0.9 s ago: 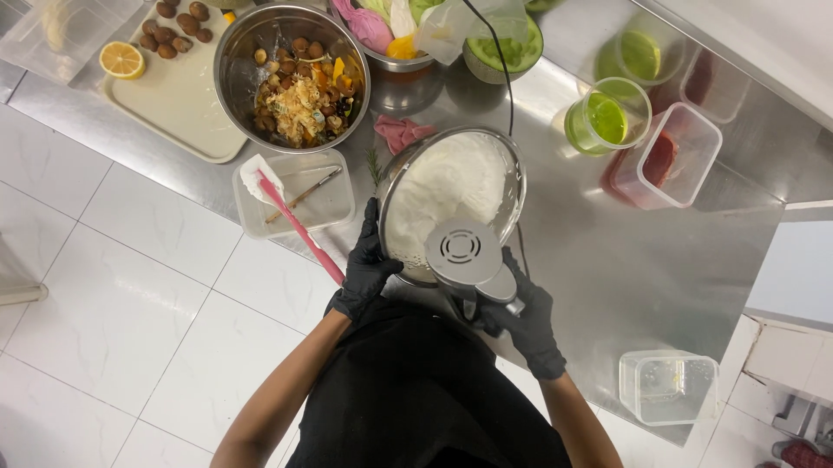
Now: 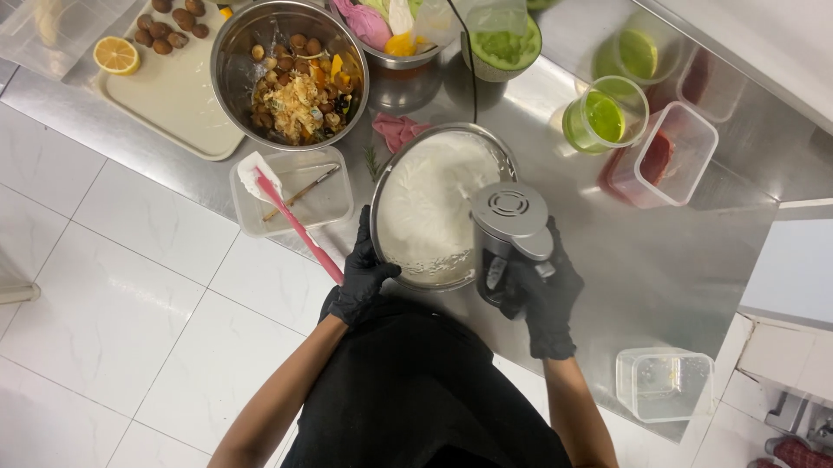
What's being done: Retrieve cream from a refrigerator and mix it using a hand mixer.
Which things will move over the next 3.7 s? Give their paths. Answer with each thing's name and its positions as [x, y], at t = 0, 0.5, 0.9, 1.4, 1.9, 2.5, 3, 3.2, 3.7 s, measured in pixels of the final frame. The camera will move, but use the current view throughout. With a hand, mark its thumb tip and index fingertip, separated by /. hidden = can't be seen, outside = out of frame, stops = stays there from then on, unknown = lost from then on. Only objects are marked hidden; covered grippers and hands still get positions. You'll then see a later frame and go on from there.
gray electric hand mixer: [509, 234] [514, 245] [505, 277] [480, 267] [459, 258] [443, 267] [470, 229] [466, 283] [454, 266]
left hand: [395, 270]/[391, 231] [392, 267]/[389, 229] [390, 266]/[388, 232] [388, 261]/[388, 241] [397, 262]/[382, 202] [394, 260]/[389, 211] [399, 262]/[399, 236] [392, 263]/[392, 233] [399, 272]/[387, 218]
right hand: [513, 262]/[546, 221] [528, 256]/[547, 224] [524, 280]/[530, 258] [504, 291]/[521, 258] [469, 302]/[500, 254] [460, 318]/[484, 262] [469, 280]/[512, 229] [480, 329]/[499, 281] [466, 316]/[494, 263]

